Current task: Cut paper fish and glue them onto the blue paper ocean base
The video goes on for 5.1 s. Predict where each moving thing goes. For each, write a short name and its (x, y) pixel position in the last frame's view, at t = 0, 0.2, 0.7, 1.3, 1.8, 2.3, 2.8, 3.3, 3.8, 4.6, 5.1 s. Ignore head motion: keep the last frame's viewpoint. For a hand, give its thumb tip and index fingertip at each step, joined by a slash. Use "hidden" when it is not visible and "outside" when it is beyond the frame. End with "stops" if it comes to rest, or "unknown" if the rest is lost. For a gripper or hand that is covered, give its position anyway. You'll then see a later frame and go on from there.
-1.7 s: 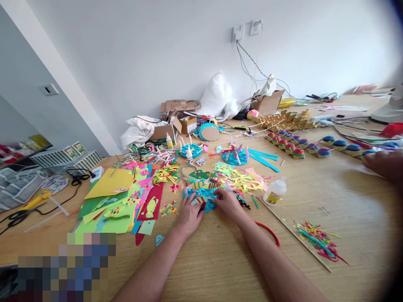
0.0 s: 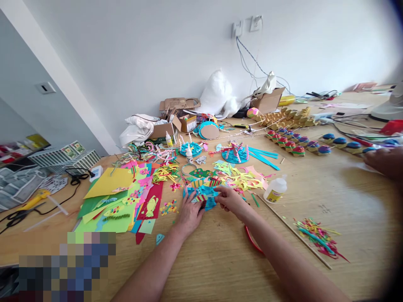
right hand: (215, 199)/(211, 192) (214, 198)/(210, 193) (213, 196)/(210, 192) (221, 202)/(217, 200) (216, 198)/(213, 193) (213, 197)/(212, 197) (214, 199)/(214, 201) stops

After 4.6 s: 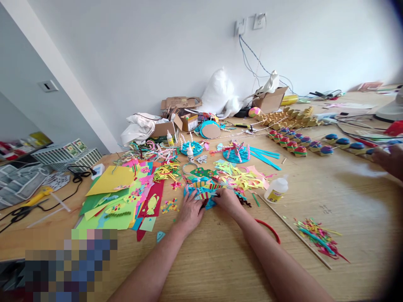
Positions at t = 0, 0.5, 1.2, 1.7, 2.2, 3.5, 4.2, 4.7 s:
right hand: (215, 199)/(215, 202) (215, 198)/(215, 201) (220, 200)/(217, 198) (212, 260)/(205, 259) (201, 253)/(198, 261) (200, 256)/(200, 266) stops

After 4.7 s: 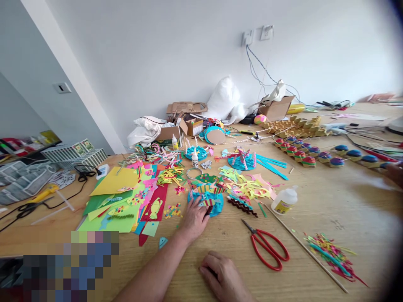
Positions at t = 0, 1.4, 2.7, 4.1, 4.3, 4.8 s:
right hand: (203, 268)/(202, 277) (227, 209)/(223, 205) (219, 205)/(219, 207) stops

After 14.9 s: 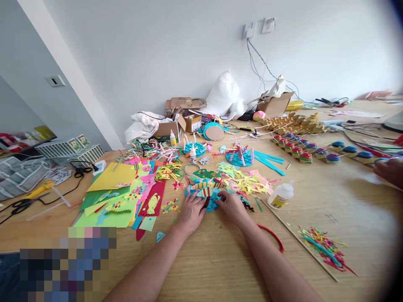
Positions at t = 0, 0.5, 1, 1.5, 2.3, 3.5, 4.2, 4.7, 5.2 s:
right hand: (217, 201)/(216, 198) (217, 202)/(216, 199) (218, 200)/(216, 197) (218, 202)/(217, 199) (217, 203)/(216, 204) (211, 205)/(207, 203) (207, 204)/(206, 208) stops

